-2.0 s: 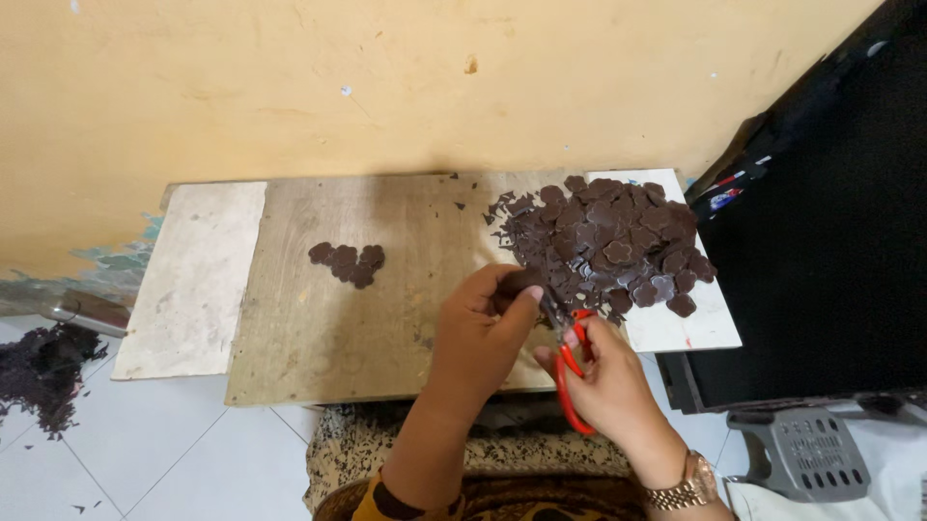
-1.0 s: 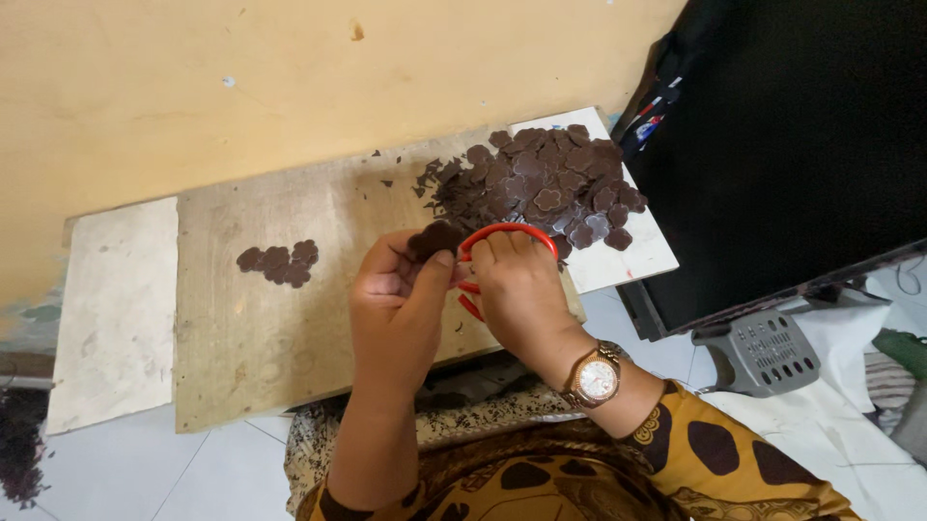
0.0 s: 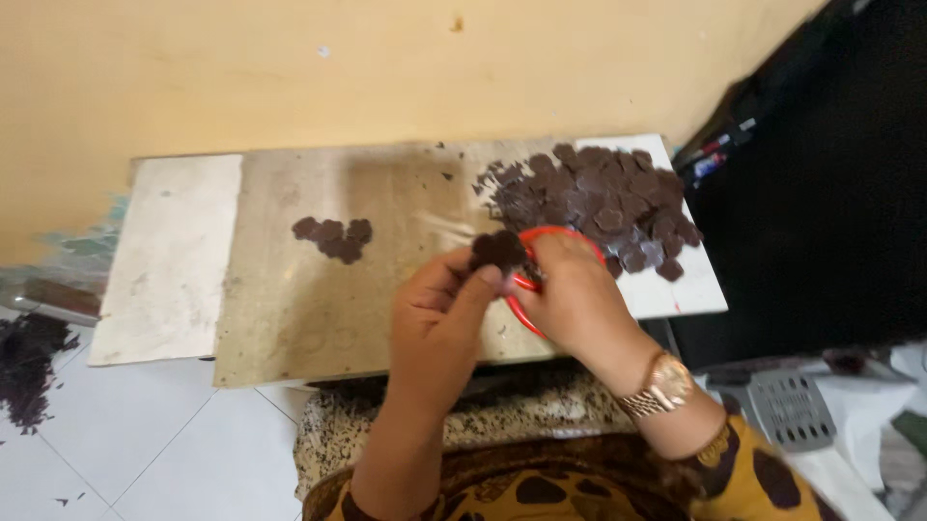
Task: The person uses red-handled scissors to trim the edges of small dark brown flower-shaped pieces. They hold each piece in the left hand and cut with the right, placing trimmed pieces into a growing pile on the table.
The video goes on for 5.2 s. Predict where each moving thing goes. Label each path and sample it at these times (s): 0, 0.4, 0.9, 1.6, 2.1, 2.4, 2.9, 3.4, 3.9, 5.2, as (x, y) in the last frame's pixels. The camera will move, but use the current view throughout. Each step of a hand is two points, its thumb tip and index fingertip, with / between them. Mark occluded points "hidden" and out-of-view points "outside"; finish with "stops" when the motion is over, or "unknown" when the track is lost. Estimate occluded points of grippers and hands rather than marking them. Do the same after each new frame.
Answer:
red-handled scissors: (524, 266) (536, 304) (550, 318) (568, 322) (563, 327) (563, 328) (566, 326) (566, 325) (571, 326) (577, 330)
dark brown flower-shaped piece: (498, 252) (505, 258) (522, 247) (546, 262) (540, 270) (542, 271) (545, 271) (542, 272) (547, 279) (549, 283)
left hand: (488, 276)/(498, 257) (496, 280)/(508, 265) (513, 266)/(517, 242) (526, 280)/(534, 270) (536, 289)/(534, 284) (538, 291)/(533, 284) (542, 289)/(539, 284) (539, 283)/(537, 271) (549, 292)/(545, 279) (558, 293)/(552, 289)
right hand: (515, 286)/(528, 251) (539, 322)/(504, 316) (555, 341)/(520, 340) (567, 346)/(537, 335) (565, 356)/(532, 343) (567, 354)/(538, 351) (569, 351)/(545, 357) (573, 355)/(550, 361) (585, 360)/(542, 358) (590, 357)/(552, 360)

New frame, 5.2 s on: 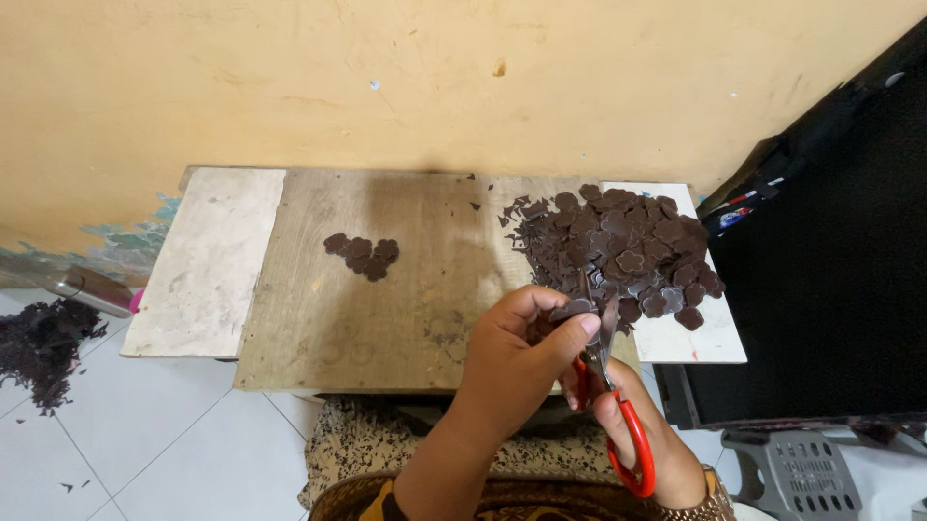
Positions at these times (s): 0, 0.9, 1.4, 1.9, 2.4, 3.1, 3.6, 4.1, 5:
red-handled scissors: (598, 365) (604, 359) (596, 362) (590, 365) (591, 368) (593, 367) (591, 361) (587, 339) (592, 331)
dark brown flower-shaped piece: (575, 314) (581, 313) (569, 303) (568, 303) (574, 307) (578, 306) (578, 300) (573, 287) (579, 280)
left hand: (584, 326)/(578, 321) (578, 316)/(578, 314) (565, 319)/(560, 288) (563, 313)/(573, 283) (570, 317)/(567, 309) (568, 316)/(568, 306) (567, 310)/(566, 298) (560, 296)/(564, 286) (570, 287)/(571, 277)
right hand: (613, 394)/(569, 394) (629, 388)/(558, 367) (609, 392)/(566, 394) (597, 391)/(572, 399) (601, 395)/(572, 402) (604, 392)/(576, 404) (595, 392)/(575, 396) (592, 368)/(581, 388) (606, 364)/(588, 383)

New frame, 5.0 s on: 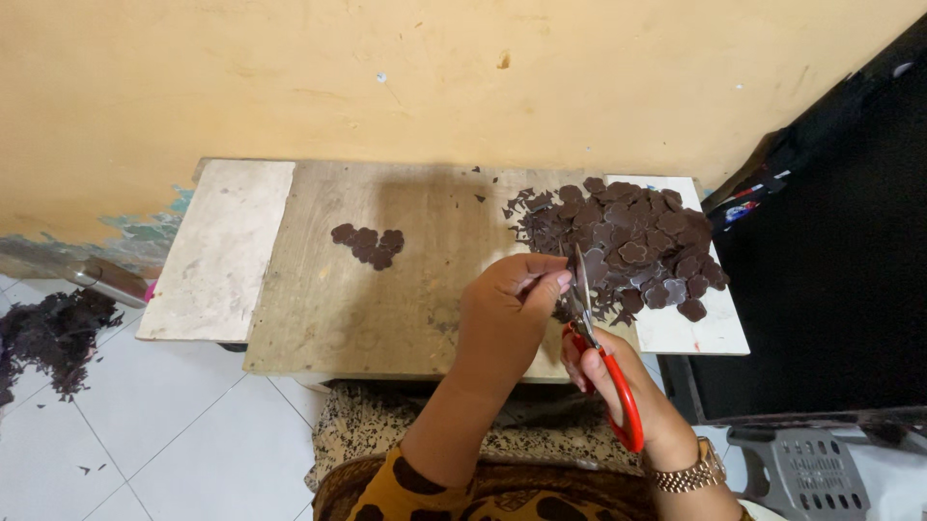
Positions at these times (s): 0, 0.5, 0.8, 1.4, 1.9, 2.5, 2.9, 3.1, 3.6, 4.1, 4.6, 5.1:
red-handled scissors: (584, 321) (586, 321) (585, 320) (580, 320) (627, 287) (627, 262) (641, 266) (645, 263) (650, 256) (652, 260) (653, 267) (595, 304)
dark brown flower-shaped piece: (569, 271) (574, 272) (571, 270) (568, 268) (565, 254) (551, 261) (555, 260) (559, 260) (578, 269) (575, 275) (574, 278) (558, 253)
left hand: (561, 278)/(562, 268) (563, 283)/(565, 273) (563, 281)/(564, 273) (560, 277)/(564, 268) (547, 268)/(550, 253) (539, 270)/(542, 267) (542, 269)/(547, 266) (548, 273)/(551, 265) (563, 276)/(567, 272) (562, 282)/(569, 283) (560, 283)/(568, 284) (547, 274)/(546, 261)
right hand: (594, 353)/(580, 373) (596, 350)/(580, 374) (595, 346)/(581, 373) (585, 347)/(573, 368) (579, 311)/(587, 313) (555, 287)/(580, 279) (561, 287)/(585, 278) (565, 286)/(589, 278) (589, 290)/(586, 266) (587, 300)/(583, 279) (587, 303)/(587, 280) (580, 336)/(545, 322)

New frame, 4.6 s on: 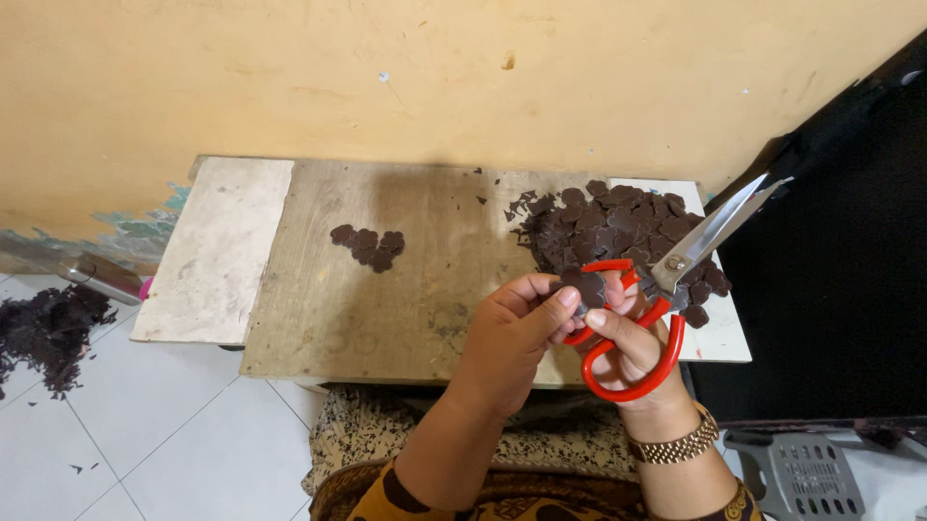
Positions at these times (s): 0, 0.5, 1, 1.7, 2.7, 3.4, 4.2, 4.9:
red-handled scissors: (662, 278) (602, 315) (587, 330) (583, 332) (583, 333) (579, 337) (670, 301) (695, 329)
dark brown flower-shaped piece: (581, 288) (565, 263) (567, 267) (565, 272) (567, 273) (565, 259) (582, 282) (593, 299)
left hand: (567, 294)/(574, 294) (554, 284)/(552, 270) (563, 281)/(560, 272) (563, 286)/(557, 282) (564, 288)/(558, 282) (558, 280)/(551, 275) (571, 297)/(563, 289) (574, 303)/(569, 294)
right hand: (593, 314)/(594, 290) (587, 350)/(550, 331) (590, 360)/(554, 363) (584, 357)/(559, 368) (584, 356)/(562, 366) (586, 374)/(554, 363) (586, 311)/(615, 308) (603, 329)/(634, 324)

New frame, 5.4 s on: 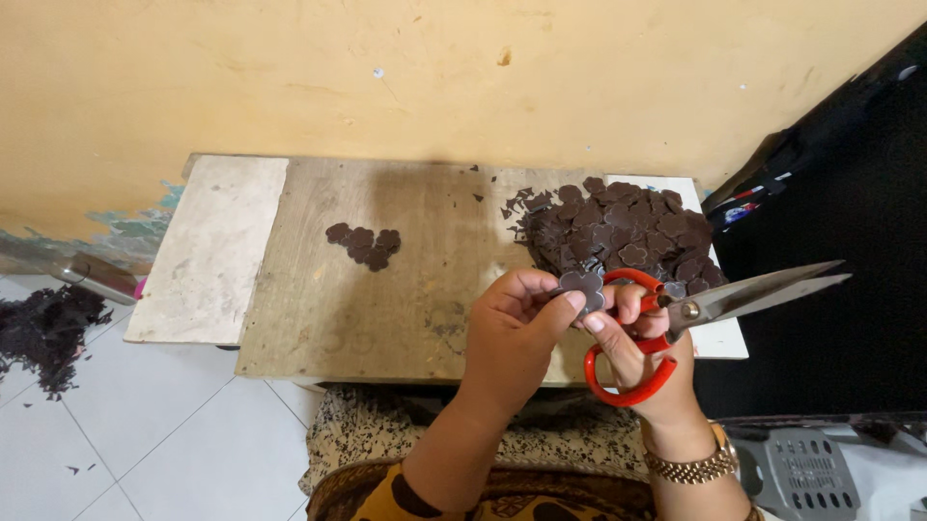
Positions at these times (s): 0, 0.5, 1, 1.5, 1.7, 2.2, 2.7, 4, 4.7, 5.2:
red-handled scissors: (678, 314) (694, 326) (681, 305) (688, 301) (687, 301) (683, 294) (677, 284) (689, 298) (609, 328) (611, 324)
dark brown flower-shaped piece: (581, 291) (588, 295) (574, 284) (577, 287) (575, 287) (569, 293) (570, 295) (583, 298) (553, 291) (559, 297)
left hand: (572, 301)/(562, 295) (577, 300)/(567, 291) (577, 294)/(563, 289) (578, 298)/(565, 290) (575, 296)/(564, 289) (575, 305)/(570, 295) (576, 303)/(570, 296) (580, 308)/(581, 282) (553, 295)/(546, 254) (551, 306)/(547, 249)
right hand: (592, 318)/(624, 318) (602, 324)/(632, 322) (591, 310)/(624, 305) (599, 313)/(631, 307) (598, 314)/(629, 308) (597, 314)/(628, 307) (602, 316)/(624, 307) (608, 298)/(634, 299) (578, 356)/(607, 330) (586, 346)/(626, 326)

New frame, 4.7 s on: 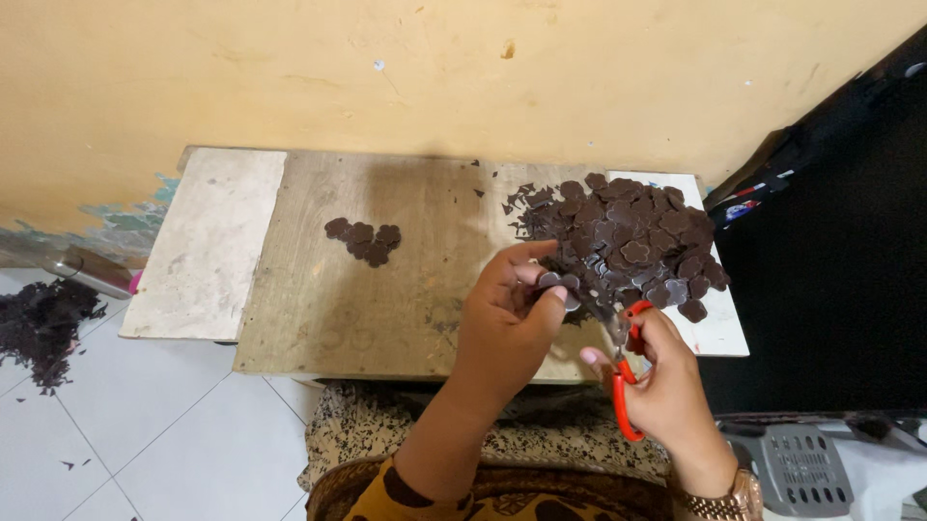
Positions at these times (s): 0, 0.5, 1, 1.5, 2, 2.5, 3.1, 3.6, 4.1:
red-handled scissors: (614, 327) (617, 323) (618, 324) (617, 323) (615, 323) (632, 319) (675, 267) (736, 294) (720, 309)
dark brown flower-shaped piece: (559, 289) (564, 296) (565, 301) (563, 298) (562, 300) (559, 296) (579, 303) (597, 299) (592, 311)
left hand: (559, 293)/(552, 251) (556, 304)/(553, 246) (555, 307)/(555, 249) (554, 309)/(534, 233) (552, 310)/(527, 228) (551, 307)/(524, 230) (560, 304)/(563, 297) (567, 320)/(558, 291) (588, 335)/(588, 287)
right hand: (582, 355)/(611, 329) (590, 345)/(631, 325) (589, 343)/(637, 322) (591, 340)/(637, 320) (587, 339)/(634, 333) (584, 344)/(617, 345) (609, 290)/(620, 291) (627, 309)/(656, 303) (623, 322)/(648, 319)

